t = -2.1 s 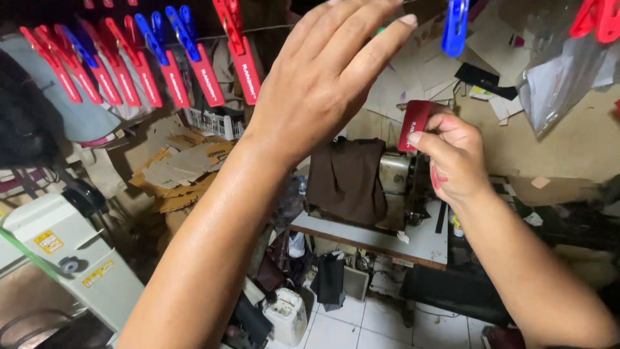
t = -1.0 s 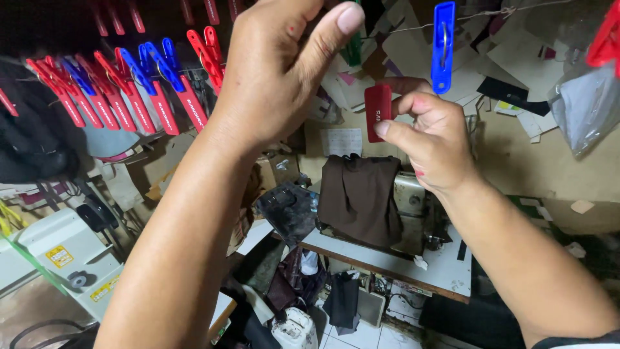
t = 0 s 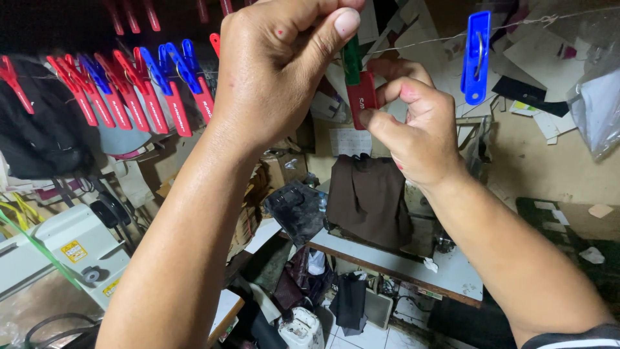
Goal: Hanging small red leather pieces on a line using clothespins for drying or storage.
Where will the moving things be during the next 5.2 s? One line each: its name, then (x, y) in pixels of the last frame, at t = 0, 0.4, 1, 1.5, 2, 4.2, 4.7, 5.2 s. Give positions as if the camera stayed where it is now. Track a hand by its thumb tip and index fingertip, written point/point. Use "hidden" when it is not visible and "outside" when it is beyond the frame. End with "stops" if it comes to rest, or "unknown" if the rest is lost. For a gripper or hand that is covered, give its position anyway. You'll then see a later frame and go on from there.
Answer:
red leather tag: (362, 100) (362, 92) (361, 91) (339, 94) (316, 95) (300, 93) hidden hidden
green clothespin: (352, 55) (350, 55) (353, 47) (327, 50) (304, 54) (290, 62) hidden hidden
left hand: (354, 14)/(360, 7) (353, 18)/(361, 3) (354, 25)/outside (321, 23)/(284, 58) (289, 28)/(269, 56) outside/(239, 328) unknown
right hand: (361, 114)/(373, 109) (364, 105)/(372, 102) (364, 105)/(368, 100) (338, 107)/(344, 108) (313, 108)/(321, 110) (356, 329)/(357, 333) unknown

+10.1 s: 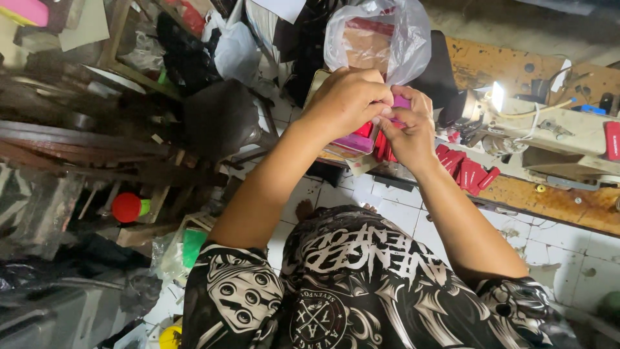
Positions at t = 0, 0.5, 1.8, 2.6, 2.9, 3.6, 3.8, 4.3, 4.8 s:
red leather tag: (386, 114) (380, 114) (367, 112) (378, 117) (379, 116) (377, 116) (376, 115) (375, 112) (371, 109)
left hand: (385, 108)/(383, 107) (380, 112)/(374, 110) (356, 107)/(356, 107) (363, 110)/(362, 114) (363, 110)/(362, 114) (359, 113)/(357, 115) (357, 112)/(356, 114) (342, 112)/(355, 94) (361, 120)/(377, 88)
right hand: (374, 117)/(381, 115) (370, 118)/(376, 117) (374, 119)/(374, 113) (388, 122)/(389, 120) (389, 120)/(391, 120) (372, 126)/(382, 111) (370, 120)/(372, 114) (376, 121)/(391, 128) (379, 118)/(384, 118)

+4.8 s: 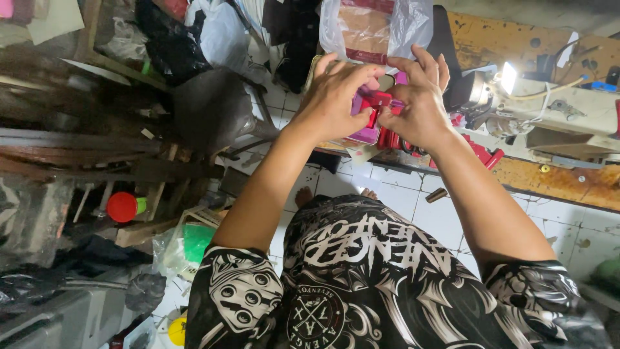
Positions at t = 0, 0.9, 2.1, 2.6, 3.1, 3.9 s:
red leather tag: (376, 98) (371, 101) (388, 106) (393, 106) (412, 104) (480, 120)
left hand: (366, 111)/(383, 76) (358, 101)/(374, 82) (375, 108)/(393, 89) (387, 110)/(399, 86) (409, 105)/(416, 53) (387, 145)/(387, 85)
right hand: (383, 107)/(389, 106) (381, 111)/(385, 105) (403, 109)/(406, 105) (405, 110)/(409, 105) (414, 122)/(419, 112) (475, 130)/(469, 122)

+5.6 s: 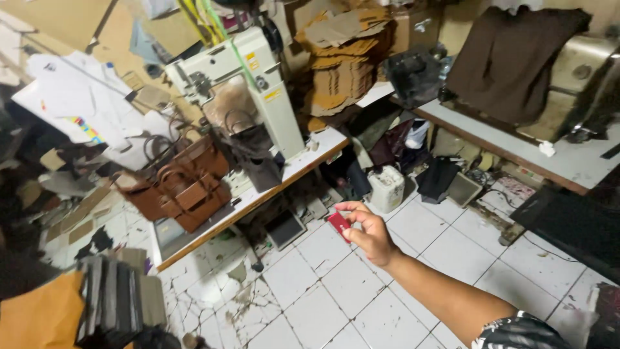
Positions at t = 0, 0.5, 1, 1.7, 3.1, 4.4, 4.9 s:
red leather tag: (340, 226) (485, 104) (522, 64) outside outside outside outside
right hand: (345, 234)/(344, 231) (484, 115)/(476, 112) (519, 76)/(519, 51) outside outside outside outside

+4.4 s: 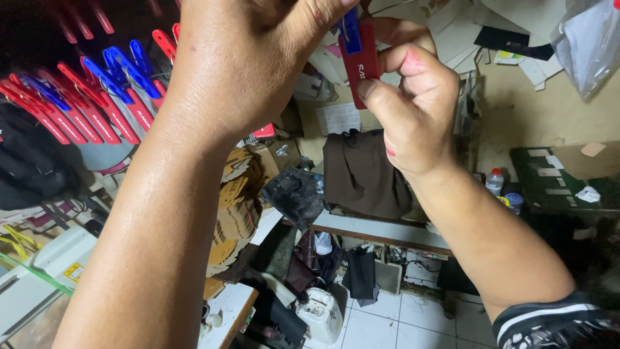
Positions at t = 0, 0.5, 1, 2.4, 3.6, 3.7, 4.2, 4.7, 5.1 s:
red leather tag: (361, 68) (339, 68) (318, 75) hidden hidden hidden hidden hidden hidden
right hand: (362, 86)/(371, 82) (342, 80)/(348, 82) (325, 89)/(326, 86) (315, 307)/(310, 302) unknown

